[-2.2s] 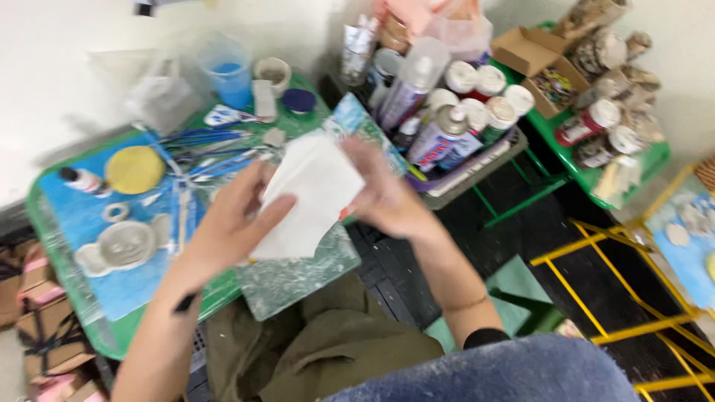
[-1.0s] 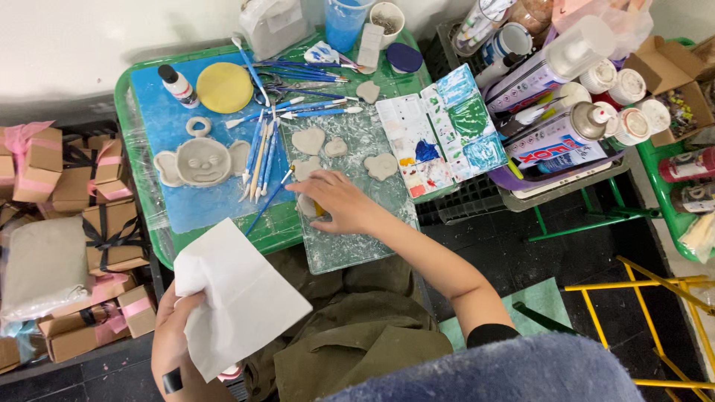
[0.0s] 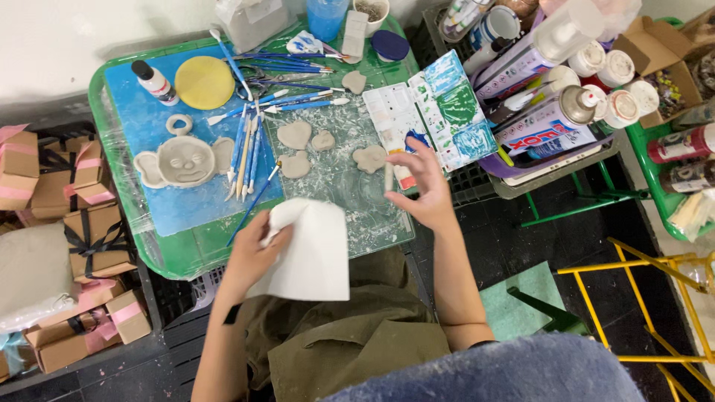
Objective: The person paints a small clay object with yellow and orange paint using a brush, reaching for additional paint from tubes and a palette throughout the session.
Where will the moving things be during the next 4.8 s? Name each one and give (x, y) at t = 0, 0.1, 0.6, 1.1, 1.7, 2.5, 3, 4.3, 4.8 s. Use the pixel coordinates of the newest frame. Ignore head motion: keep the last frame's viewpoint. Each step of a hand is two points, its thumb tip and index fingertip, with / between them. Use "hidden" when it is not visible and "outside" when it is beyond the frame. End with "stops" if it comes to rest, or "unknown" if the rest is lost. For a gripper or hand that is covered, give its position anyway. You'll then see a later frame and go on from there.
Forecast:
white paper napkin: (307, 251) (315, 243) (329, 222) (330, 229) (329, 220) stops
half-yellow clay piece: (389, 178) (391, 181) (383, 188) (339, 204) (331, 208) (329, 205) (329, 205) (320, 193) (326, 194)
thin blue paintbrush: (254, 203) (254, 203) (254, 203) (254, 203) (254, 203) (251, 204) (351, 195) (370, 204) (383, 208)
left hand: (289, 232)/(285, 222) (299, 222)/(294, 215) (310, 204)/(283, 178) (313, 222)/(307, 202) (321, 230)/(308, 201) (244, 223)/(238, 221) (326, 219)/(324, 209) (309, 201)/(301, 186) (315, 204)/(316, 194)
right hand: (385, 199)/(408, 140) (387, 201)/(413, 147) (379, 205)/(400, 156) (332, 223)/(327, 179) (329, 219)/(319, 180) (379, 204)/(382, 184) (344, 202)/(343, 193) (366, 202)/(355, 192) (376, 201)/(367, 189)

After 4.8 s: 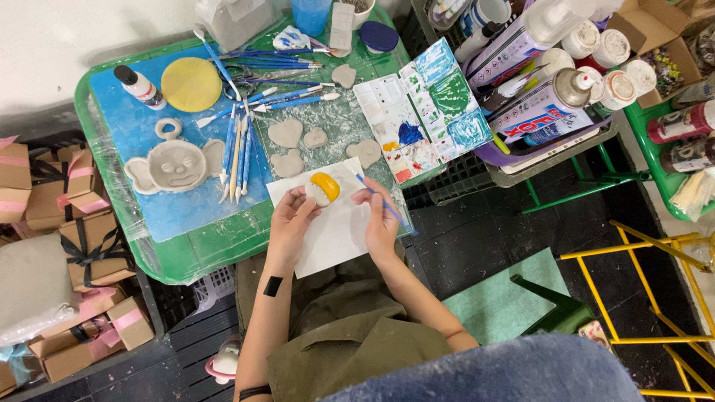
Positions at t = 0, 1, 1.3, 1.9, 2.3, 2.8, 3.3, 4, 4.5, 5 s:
thin blue paintbrush: (383, 202) (384, 194) (385, 195) (390, 191) (397, 187) (386, 180) (398, 181) (442, 164) (430, 145) (435, 153)
left hand: (311, 199)/(311, 190) (313, 204)/(304, 195) (318, 204)/(310, 197) (318, 204)/(311, 197) (318, 204)/(312, 198) (321, 205)/(315, 198) (319, 206)/(313, 198) (313, 206)/(306, 195) (311, 206)/(304, 195) (302, 203)/(295, 192)
right hand: (373, 195)/(364, 182) (373, 189)/(375, 188) (373, 190)/(373, 190) (382, 185)/(375, 188) (388, 183)/(381, 184) (381, 173)/(373, 176) (395, 175)/(386, 177) (428, 155)/(424, 153) (419, 141)/(415, 143) (421, 145)/(418, 145)

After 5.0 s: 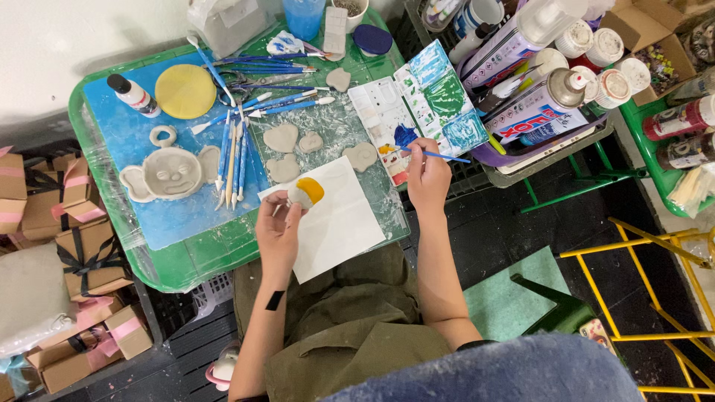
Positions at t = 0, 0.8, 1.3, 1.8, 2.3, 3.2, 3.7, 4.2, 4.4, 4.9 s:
half-yellow clay piece: (305, 193) (306, 203) (309, 204) (310, 205) (307, 206) (305, 206) (294, 207) stops
thin blue paintbrush: (430, 154) (376, 191) (380, 188) (383, 191) (403, 184) (389, 203) (442, 191) (417, 189) (412, 197) (393, 187)
left hand: (298, 206)/(290, 196) (300, 213)/(296, 203) (305, 216)/(300, 206) (306, 217)/(302, 207) (301, 218)/(296, 206) (296, 216)/(296, 205) (287, 214)/(284, 202) (285, 205)/(287, 193) (289, 202)/(290, 190) (282, 200)/(275, 186)
right hand: (416, 146)/(412, 146) (363, 186)/(364, 189) (369, 181)/(365, 183) (367, 186)/(366, 188) (389, 176)/(386, 178) (377, 197)/(366, 199) (414, 176)/(408, 179) (423, 181)/(410, 166) (417, 182)/(405, 170) (393, 186)/(384, 181)

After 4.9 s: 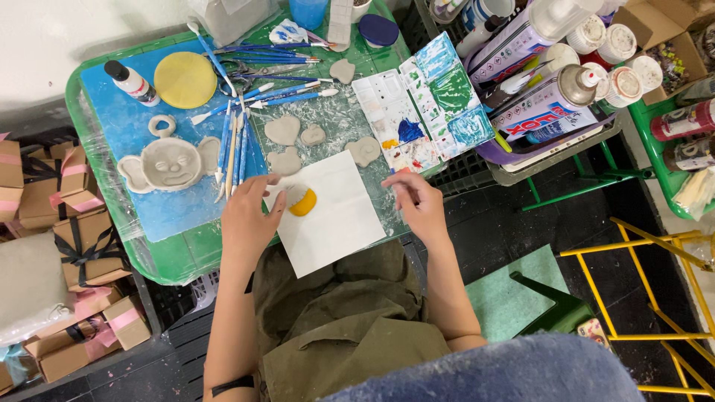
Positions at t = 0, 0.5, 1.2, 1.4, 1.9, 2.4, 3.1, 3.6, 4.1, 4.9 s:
thin blue paintbrush: (398, 184) (388, 175) (359, 185) (361, 190) (367, 214) stops
small yellow paint tube: hidden hidden hidden hidden hidden hidden hidden hidden (441, 131) (425, 148)
left hand: (285, 195)/(278, 181) (285, 207)/(279, 193) (285, 207)/(281, 194) (290, 202)/(285, 189) (358, 100)/(358, 88) (384, 67)/(395, 36) (393, 64)/(406, 32) (401, 54)/(406, 21) (411, 143)/(411, 129) (399, 163)/(390, 171)
right hand: (397, 183)/(388, 177) (391, 184)/(397, 182) (356, 188)/(360, 184) (363, 193)/(369, 184) (453, 36)/(457, 38) (415, 25)/(416, 25) (413, 26)/(417, 26) outside (432, 136)/(441, 117) (426, 161)/(422, 146)

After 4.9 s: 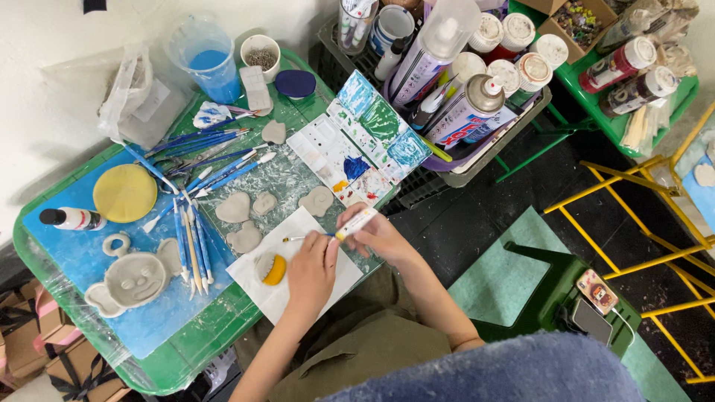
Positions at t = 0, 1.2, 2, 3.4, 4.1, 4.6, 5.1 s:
small yellow paint tube: (356, 223) (368, 184) (350, 181) (345, 194) (360, 187) (358, 175) (346, 183)
small white tube cap: (335, 240) hidden (218, 278) stops
left hand: (336, 247)/(332, 254) (283, 253)/(279, 266) (221, 276)/(227, 283) (224, 279)/(228, 285) (223, 279)/(227, 276) stops
right hand: (359, 239)/(352, 223) (356, 201)/(358, 184) (337, 187)/(341, 185) (339, 197)/(333, 194) (348, 193)/(355, 180) (349, 183)/(343, 179) (336, 190)/(336, 185)

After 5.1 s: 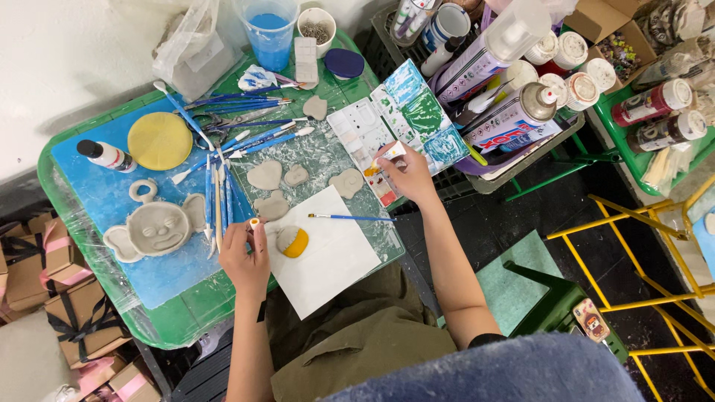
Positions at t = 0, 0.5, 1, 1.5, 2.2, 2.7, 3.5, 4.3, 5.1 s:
small yellow paint tube: (390, 155) (381, 168) (360, 192) (384, 167) (378, 164) (363, 171) (358, 202) (360, 219) (355, 216)
small white tube cap: (255, 222) (256, 226) (287, 235) (261, 237) (257, 237) (257, 237) (323, 235) (329, 238) (324, 225)
left hand: (260, 224)/(261, 222) (262, 229)/(258, 224) (293, 241)/(284, 237) (268, 240)/(263, 240) (263, 240)/(259, 239) (264, 239)/(262, 235) (327, 244)/(316, 235) (330, 244)/(327, 253) (323, 235)/(321, 221)
right hand: (379, 160)/(379, 155) (373, 167)/(373, 164) (351, 196)/(351, 187) (374, 172)/(377, 167) (369, 169)/(372, 164) (371, 172)/(363, 166) (353, 199)/(352, 200) (347, 228)/(348, 221) (345, 217)/(350, 212)

